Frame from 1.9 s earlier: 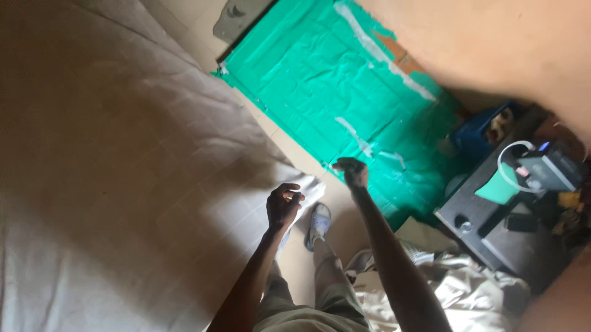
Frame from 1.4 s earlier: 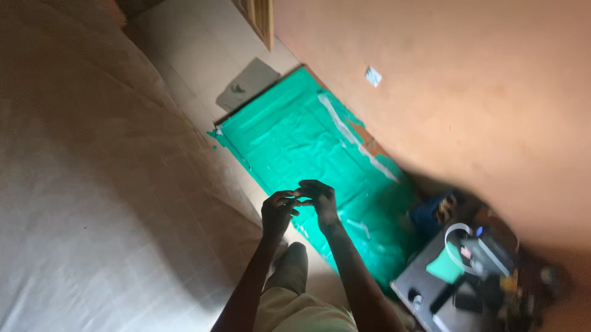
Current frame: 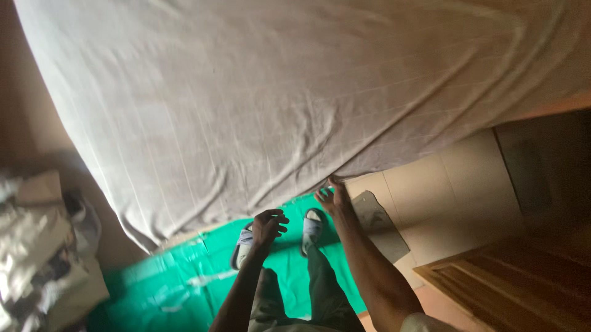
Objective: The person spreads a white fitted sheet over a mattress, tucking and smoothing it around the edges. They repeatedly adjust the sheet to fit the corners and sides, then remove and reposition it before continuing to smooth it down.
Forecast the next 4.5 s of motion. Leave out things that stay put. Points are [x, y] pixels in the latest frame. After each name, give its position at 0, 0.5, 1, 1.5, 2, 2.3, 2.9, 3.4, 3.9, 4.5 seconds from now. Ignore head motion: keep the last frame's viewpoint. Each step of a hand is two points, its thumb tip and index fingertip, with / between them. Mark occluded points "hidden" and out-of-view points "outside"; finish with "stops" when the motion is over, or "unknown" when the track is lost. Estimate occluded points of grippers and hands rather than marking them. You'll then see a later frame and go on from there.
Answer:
white checked bed sheet: [268, 97] [277, 131] [279, 134] [277, 126] [281, 129] [279, 129] [287, 115] [297, 94] [309, 70] [309, 70]
left hand: [281, 217]/[282, 212] [258, 222]/[262, 215] [243, 224]/[247, 224] [210, 210]/[216, 210] [226, 225]/[231, 226] [220, 212]/[224, 215] [162, 248]/[165, 242] [177, 279]/[181, 274] [282, 232]/[287, 226] [372, 183]/[369, 183]
right hand: [330, 176]/[329, 176] [350, 191]/[342, 188] [350, 200]/[350, 199] [361, 165]/[357, 164] [336, 187]/[336, 178] [333, 173]/[332, 172] [348, 193]/[348, 189] [331, 214]/[331, 211] [371, 221]/[364, 215] [451, 141]/[446, 142]

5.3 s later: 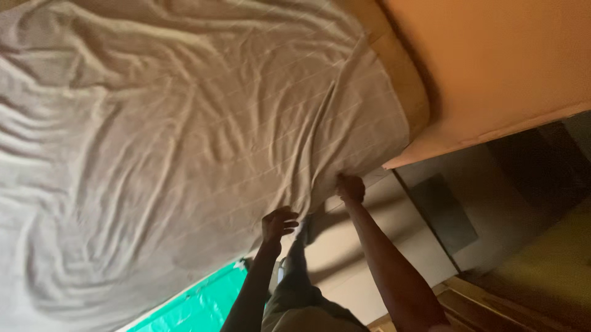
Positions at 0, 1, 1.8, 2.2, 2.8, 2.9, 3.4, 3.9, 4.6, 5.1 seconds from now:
white checked bed sheet: [185, 143] [216, 121] [218, 138] [218, 150] [240, 166] [239, 169] [232, 153] [188, 125] [191, 105] [169, 104]
left hand: [284, 212]/[289, 209] [376, 156]/[373, 155] [381, 156]/[385, 161] [389, 167]/[391, 181] [414, 183]/[413, 183] [414, 189]/[416, 186] [413, 192]/[410, 193] [359, 104]/[350, 105] [330, 67]/[323, 67] [316, 31]/[311, 30]
right hand: [337, 175]/[337, 176] [374, 165]/[375, 158] [409, 164]/[413, 168] [410, 144]/[412, 156] [435, 154]/[441, 157] [435, 161]/[438, 160] [434, 169]/[439, 172] [375, 76]/[381, 75] [353, 19]/[349, 29] outside

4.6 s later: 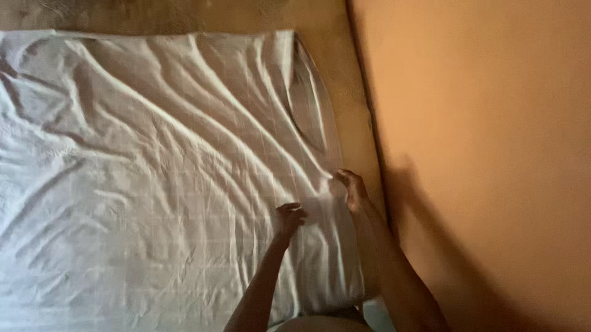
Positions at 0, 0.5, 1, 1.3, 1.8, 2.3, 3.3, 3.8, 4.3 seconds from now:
white checked bed sheet: [166, 180] [157, 158] [170, 122] [184, 113] [207, 100] [218, 87] [225, 96] [211, 103] [230, 101]
left hand: [302, 210]/[298, 205] [301, 174]/[299, 169] [287, 115]/[286, 110] [285, 85]/[284, 86] [280, 71]/[283, 70] [297, 73]/[296, 70] [310, 87]/[305, 67] [264, 59]/[256, 55] [267, 59]/[261, 53]
right hand: [341, 173]/[337, 176] [325, 132]/[319, 136] [312, 73]/[316, 76] [295, 72]/[301, 66] [312, 52]/[320, 46] [321, 35]/[329, 30] [325, 59]/[327, 55] [330, 60]/[334, 61] [333, 53]/[336, 57]

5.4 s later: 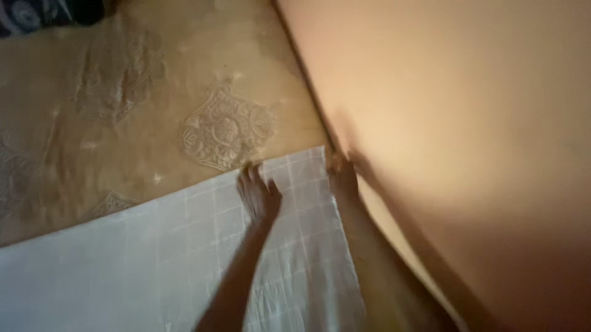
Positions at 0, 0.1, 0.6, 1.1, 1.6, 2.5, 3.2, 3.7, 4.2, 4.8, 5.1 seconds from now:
white checked bed sheet: [189, 258] [189, 270] outside outside outside outside outside outside outside outside outside
left hand: [269, 181]/[258, 165] [285, 220]/[276, 204] outside outside outside outside outside outside outside outside outside
right hand: [332, 160]/[336, 160] [348, 205]/[352, 202] [365, 331]/[371, 327] outside/[385, 331] outside outside outside outside outside outside outside

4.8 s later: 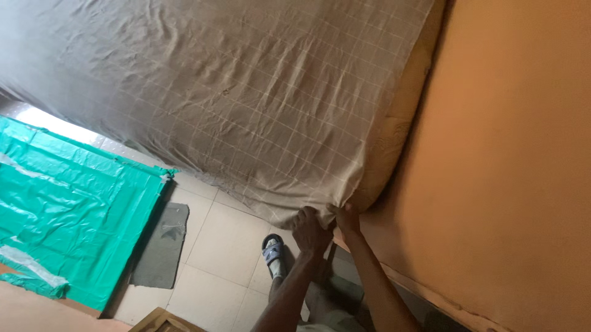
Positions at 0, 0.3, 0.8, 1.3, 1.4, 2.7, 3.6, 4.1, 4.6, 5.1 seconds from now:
white checked bed sheet: [226, 92] [233, 92] [232, 92] [234, 86] [233, 85] [240, 87] [242, 88] [192, 46] [185, 29] [216, 26]
left hand: [334, 223]/[312, 213] [318, 223]/[311, 213] [293, 230]/[294, 218] [280, 227]/[276, 221] [273, 224]/[272, 221] [285, 217]/[280, 220] [262, 245]/[264, 246] [244, 198]/[247, 202] [249, 116]/[250, 111] [286, 79]/[282, 55]
right hand: [328, 205]/[332, 208] [335, 209]/[335, 208] [338, 201]/[337, 202] [343, 190]/[341, 191] [343, 188]/[341, 190] [323, 224]/[323, 226] [297, 222]/[295, 226] [338, 101]/[330, 103] [344, 94]/[347, 95] [341, 77]/[338, 78]

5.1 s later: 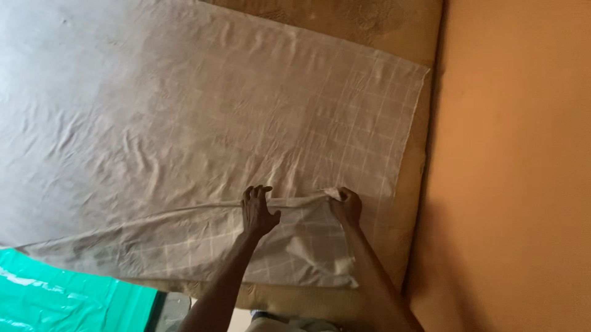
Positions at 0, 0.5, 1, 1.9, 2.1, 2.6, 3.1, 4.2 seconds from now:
white checked bed sheet: [199, 152] [209, 134] [222, 114] [221, 97] [231, 105] [240, 103] [211, 122] [83, 197]
left hand: [277, 211]/[269, 187] [274, 201]/[265, 194] [287, 103]/[279, 103] [283, 125]/[269, 107] [235, 166]/[218, 164] [233, 168]/[230, 174] [219, 193]/[221, 197] [55, 289]/[71, 278]
right hand: [334, 198]/[330, 198] [354, 174]/[346, 167] [390, 121]/[384, 113] [396, 106]/[390, 109] [383, 169]/[375, 173] [352, 201]/[347, 205] [356, 233]/[357, 232] [85, 269]/[89, 263]

